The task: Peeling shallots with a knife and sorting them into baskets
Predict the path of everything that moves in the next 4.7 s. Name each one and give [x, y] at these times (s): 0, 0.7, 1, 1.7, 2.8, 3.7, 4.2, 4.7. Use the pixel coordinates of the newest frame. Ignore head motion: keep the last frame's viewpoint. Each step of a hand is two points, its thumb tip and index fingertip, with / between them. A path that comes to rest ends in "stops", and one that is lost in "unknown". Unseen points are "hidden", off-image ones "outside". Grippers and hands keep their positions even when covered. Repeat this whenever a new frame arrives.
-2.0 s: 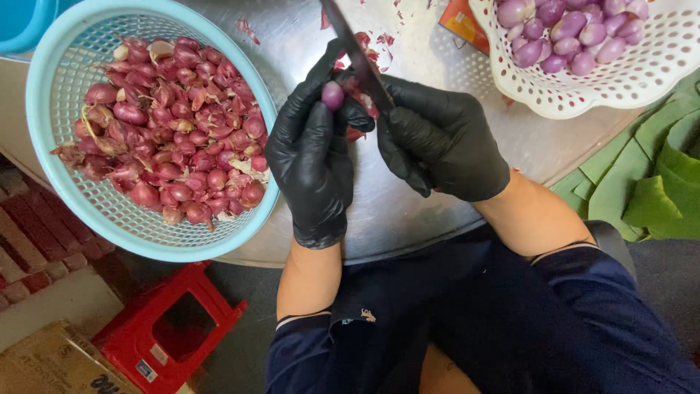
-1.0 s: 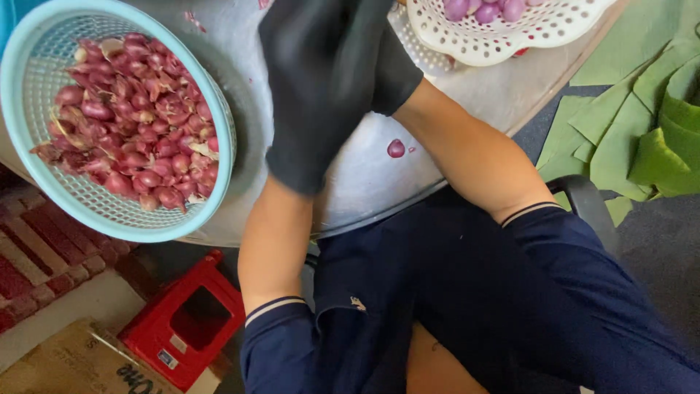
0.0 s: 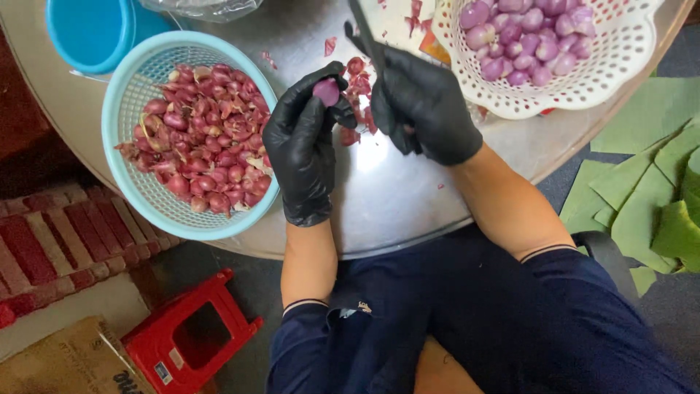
kitchen knife with black handle: [374, 55] [354, 71] [366, 74] [352, 82] [315, 97] [311, 120] [311, 128] [318, 103]
reddish-purple shallot: [326, 92] [348, 114] [350, 113] [314, 113] [307, 109] [313, 114] stops
left hand: [320, 100]/[327, 74] [347, 121]/[329, 95] [345, 126]/[330, 102] [319, 110]/[307, 82] [304, 116]/[300, 95] [304, 117]/[300, 97] [310, 121]/[303, 108] [309, 119]/[297, 114]
right hand: [382, 71]/[352, 40] [344, 113]/[345, 92] [345, 110]/[348, 99] [362, 109]/[342, 92] [349, 132]/[327, 104] [341, 143]/[322, 104] [340, 151]/[323, 111] [347, 136]/[330, 104]

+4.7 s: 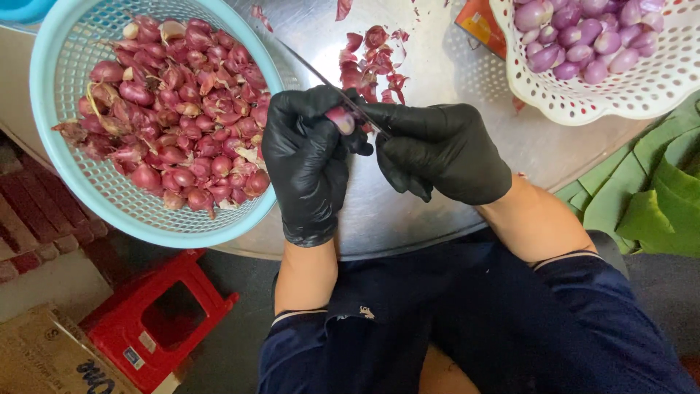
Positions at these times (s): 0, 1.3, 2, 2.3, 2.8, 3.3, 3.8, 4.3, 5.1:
kitchen knife with black handle: [348, 101] [338, 121] [345, 114] [352, 95] [359, 92] [359, 95] [355, 100] [367, 92] [362, 85]
reddish-purple shallot: [341, 119] [345, 104] [342, 109] [342, 111] [346, 110] [343, 112] [343, 114] [339, 109] [344, 114]
left hand: [337, 122]/[319, 113] [336, 121]/[326, 86] [344, 122]/[330, 104] [344, 130]/[328, 109] [348, 133]/[331, 112] [352, 117]/[326, 91] [349, 124]/[326, 97] [346, 120]/[319, 74] [341, 123]/[333, 90]
right hand: [385, 148]/[362, 102] [373, 156]/[356, 93] [383, 152]/[359, 96] [390, 136]/[362, 95] [394, 132]/[362, 91] [392, 137]/[364, 93] [387, 140]/[364, 97] [386, 126]/[364, 79] [392, 132]/[369, 89]

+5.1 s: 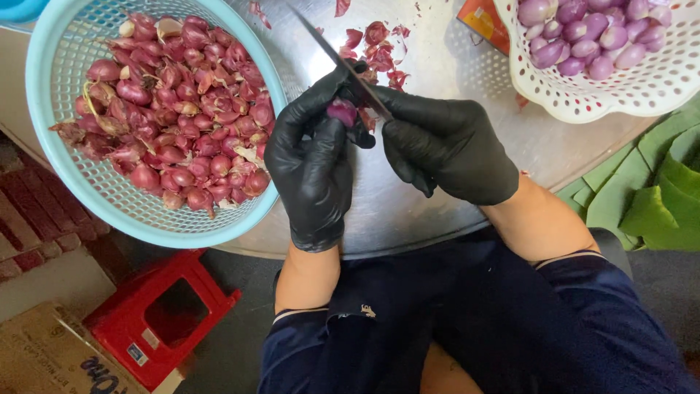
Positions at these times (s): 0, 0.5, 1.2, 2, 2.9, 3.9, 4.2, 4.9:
kitchen knife with black handle: [359, 83] [344, 104] [355, 93] [338, 107] [339, 111] [399, 56] [342, 117] [371, 77]
reddish-purple shallot: [341, 113] [343, 113] [344, 112] [333, 112] [332, 117] [327, 103] stops
left hand: [338, 122]/[329, 88] [343, 119]/[335, 105] [341, 124]/[330, 93] [339, 124]/[320, 97] [334, 125]/[320, 100] [323, 110]/[322, 65] [331, 106]/[327, 70] [326, 108]/[328, 109]
right hand: [389, 131]/[367, 87] [391, 144]/[360, 90] [391, 133]/[365, 93] [381, 144]/[356, 104] [382, 145]/[359, 108] [414, 105]/[384, 48] [381, 145]/[350, 95] [394, 118]/[374, 71]

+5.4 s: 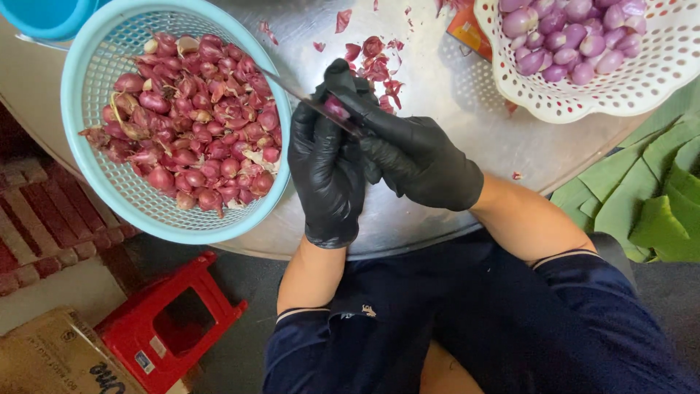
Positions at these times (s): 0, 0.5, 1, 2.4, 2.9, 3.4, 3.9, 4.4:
kitchen knife with black handle: [332, 117] [351, 94] [349, 92] [347, 98] [348, 109] [342, 102] stops
left hand: [332, 114]/[325, 88] [332, 109]/[322, 87] [328, 109]/[319, 89] [331, 112]/[318, 84] [333, 115]/[319, 88] [329, 121]/[315, 92] [326, 116]/[311, 81] [329, 124]/[313, 88]
right hand: [366, 143]/[348, 101] [377, 122]/[359, 94] [371, 122]/[361, 91] [381, 132]/[358, 97] [380, 141]/[352, 98] [379, 141]/[352, 100] [378, 139]/[352, 101] [382, 139]/[354, 92]

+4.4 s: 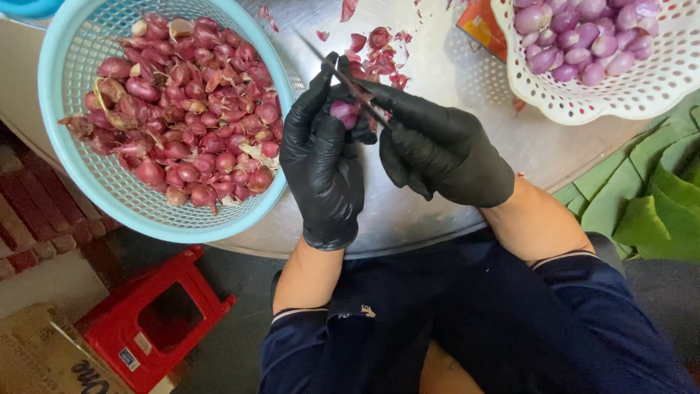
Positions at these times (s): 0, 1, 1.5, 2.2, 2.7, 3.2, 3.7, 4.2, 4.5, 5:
kitchen knife with black handle: [359, 96] [383, 72] outside [409, 48] [403, 47] [401, 41] [395, 45] [396, 29] [400, 27] [396, 34]
reddish-purple shallot: [345, 113] [347, 112] [536, 54] hidden hidden hidden hidden hidden hidden hidden
left hand: [337, 118]/[321, 79] [344, 115]/[329, 82] [535, 69]/[541, 29] [213, 159]/[219, 138] [175, 145]/[166, 121] [160, 133]/[141, 153] [188, 180]/[194, 144] [175, 184]/[188, 164] [188, 184]/[193, 160] [162, 177]/[166, 183]
right hand: [397, 137]/[367, 85] [402, 103]/[381, 64] [394, 78]/[386, 71] [419, 35]/[418, 72] [410, 41]/[408, 80] [407, 39]/[407, 74] [400, 44]/[407, 78] [401, 47]/[397, 69] [405, 48]/[395, 64] [400, 50]/[397, 80]

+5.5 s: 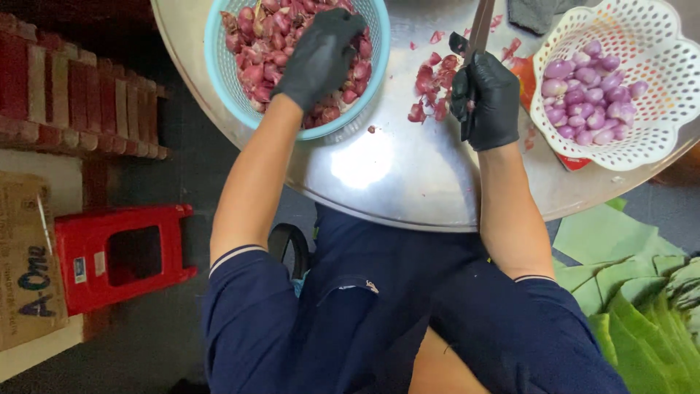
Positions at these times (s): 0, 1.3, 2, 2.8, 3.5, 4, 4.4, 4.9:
kitchen knife with black handle: [478, 44] [488, 48] [449, 62] [416, 73] [410, 85] [407, 90] [410, 87] [420, 70]
red shallot with papery skin: hidden [440, 43] [440, 64] [434, 62] [430, 67] [430, 65] [432, 70] [439, 78]
left hand: [342, 46]/[360, 34] [440, 51]/[445, 28] [438, 69]/[436, 51] [427, 65]/[428, 51] [423, 68]/[427, 55] [423, 67]/[427, 57] [425, 70]/[429, 61] [434, 84]/[434, 70]
right hand: [477, 53]/[455, 39] [495, 71]/[479, 40] [454, 85]/[449, 64] [431, 100]/[441, 60] [428, 108]/[439, 70] [424, 111]/[440, 73] [431, 106]/[432, 81] [435, 97]/[446, 78]

